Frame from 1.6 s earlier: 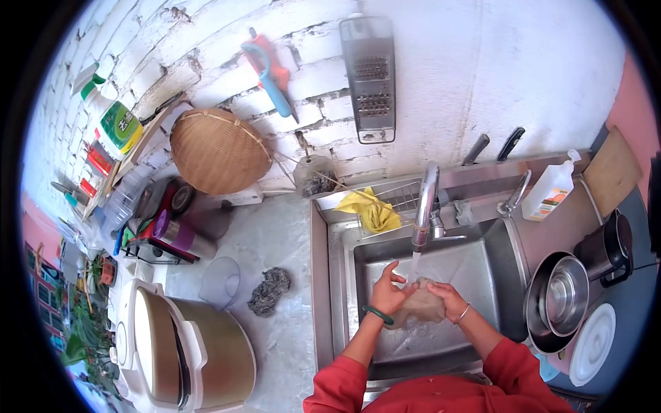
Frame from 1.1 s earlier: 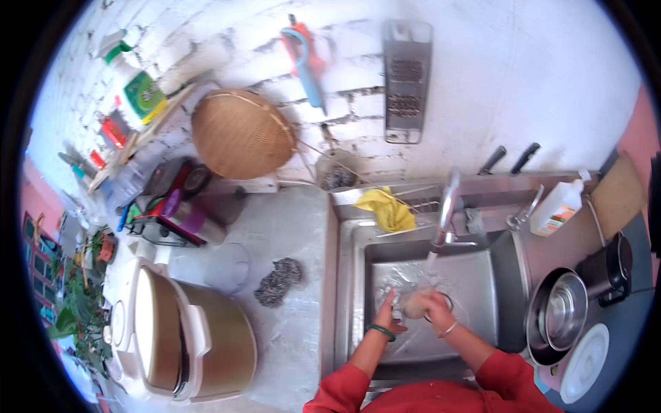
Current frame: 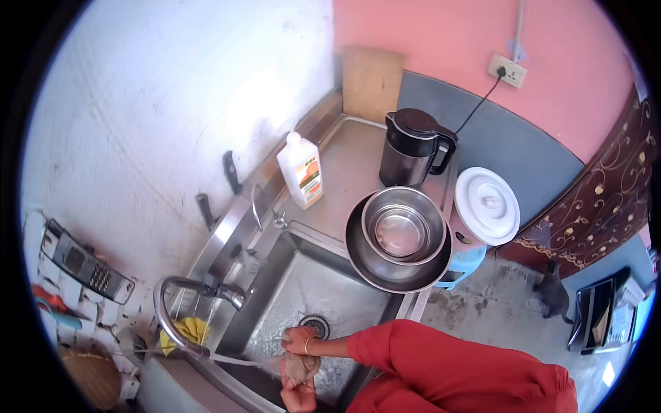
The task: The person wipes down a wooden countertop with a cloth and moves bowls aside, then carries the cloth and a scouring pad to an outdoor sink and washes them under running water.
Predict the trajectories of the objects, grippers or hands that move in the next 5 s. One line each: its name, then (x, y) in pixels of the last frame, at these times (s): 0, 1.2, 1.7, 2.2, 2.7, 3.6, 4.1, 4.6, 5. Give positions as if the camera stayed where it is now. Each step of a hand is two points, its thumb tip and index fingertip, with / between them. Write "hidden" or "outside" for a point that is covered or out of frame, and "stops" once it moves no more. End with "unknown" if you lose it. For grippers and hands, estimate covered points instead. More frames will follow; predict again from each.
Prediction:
beige cloth: (299, 368) hidden hidden (305, 380) outside outside stops
steel wool scouring pad: outside outside outside outside outside (286, 362) (273, 363) stops
left hand: (284, 376)/(291, 367) (283, 360)/(268, 354) (274, 360)/(274, 358) (277, 390)/(275, 383) outside (270, 366)/(274, 368) (267, 374)/(264, 371) (270, 372)/(268, 368) (264, 372)/(263, 368)
right hand: (281, 351)/(287, 346) (280, 390)/(277, 379) (280, 353)/(281, 358) (287, 356)/(288, 371) (301, 368)/(299, 376) (326, 349)/(322, 355) (304, 354)/(303, 359) (301, 343)/(298, 346) (283, 360)/(274, 354)

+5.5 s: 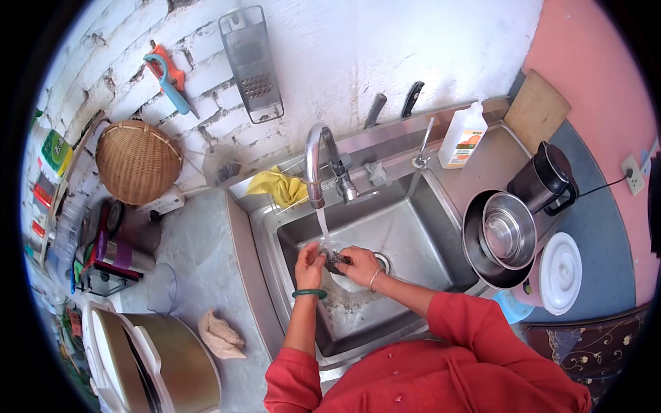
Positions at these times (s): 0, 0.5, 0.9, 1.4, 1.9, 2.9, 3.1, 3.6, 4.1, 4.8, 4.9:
steel wool scouring pad: (335, 262) (330, 266) (334, 262) (333, 258) (334, 259) (336, 264) (344, 268) (334, 266) (349, 260) (329, 263) (327, 261)
left hand: (323, 257)/(322, 250) (327, 258)/(329, 258) (325, 257)/(330, 252) (317, 257)/(316, 256) (323, 269)/(326, 267) (325, 260)/(332, 252) (332, 259)/(340, 252) (307, 265)/(324, 257) (321, 261)/(326, 253) (326, 265)/(316, 256) (324, 263)/(314, 254)
right hand: (340, 266)/(342, 259) (345, 261)/(341, 256) (347, 261)/(337, 250) (347, 251)/(346, 246) (336, 248)/(338, 243) (350, 251)/(344, 247) (350, 259)/(349, 257) (342, 265)/(342, 259) (357, 257)/(355, 250) (341, 253)/(341, 248) (340, 251)/(340, 245)

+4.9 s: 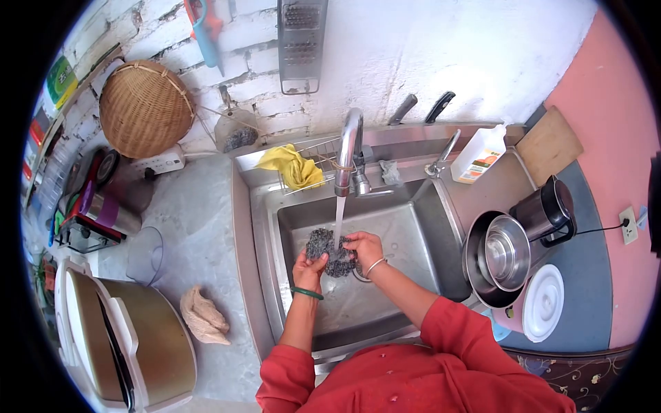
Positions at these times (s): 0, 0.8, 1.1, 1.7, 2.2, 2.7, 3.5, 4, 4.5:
steel wool scouring pad: (330, 253) (355, 249) (346, 252) (339, 254) (338, 252) (335, 258) (366, 257) (400, 288) (400, 294)
left hand: (327, 255)/(316, 243) (351, 263)/(346, 240) (317, 256)/(315, 247) (334, 248)/(336, 246) (328, 239)/(341, 237) (327, 246)/(338, 246) (317, 240)/(334, 238) (346, 293)/(341, 278) (347, 299)/(346, 285)
right hand: (345, 245)/(346, 239) (357, 231)/(345, 233) (352, 238)/(342, 235) (350, 228)/(336, 240) (386, 195)/(386, 178) (389, 200)/(386, 200) (360, 244)/(352, 234) (393, 276)/(394, 273) (391, 289)/(388, 281)

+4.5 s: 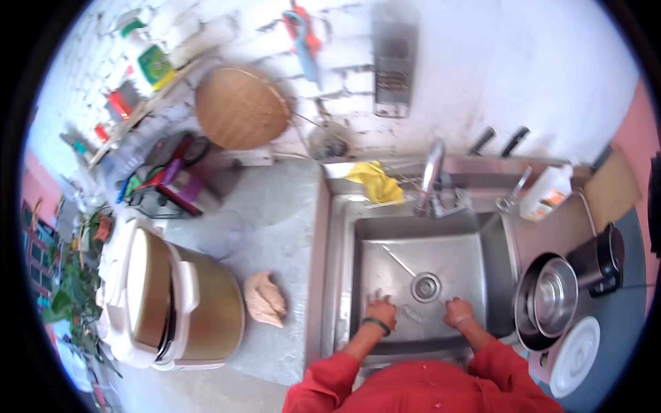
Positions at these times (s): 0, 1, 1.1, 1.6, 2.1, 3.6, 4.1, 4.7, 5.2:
beige cloth: (264, 298) (262, 286) (272, 291) (378, 340) hidden (512, 410) hidden hidden hidden
steel wool scouring pad: (449, 319) (439, 325) (448, 327) (430, 331) hidden outside hidden hidden hidden
left hand: (400, 313)/(402, 300) (273, 305)/(256, 280) (275, 309)/(260, 284) (371, 357)/(366, 334) (409, 350)/(416, 352) (527, 407)/(529, 412) unknown
right hand: (442, 312)/(441, 304) (437, 317)/(430, 314) (441, 317)/(440, 312) (430, 319)/(430, 314) (445, 370)/(440, 358) outside unknown

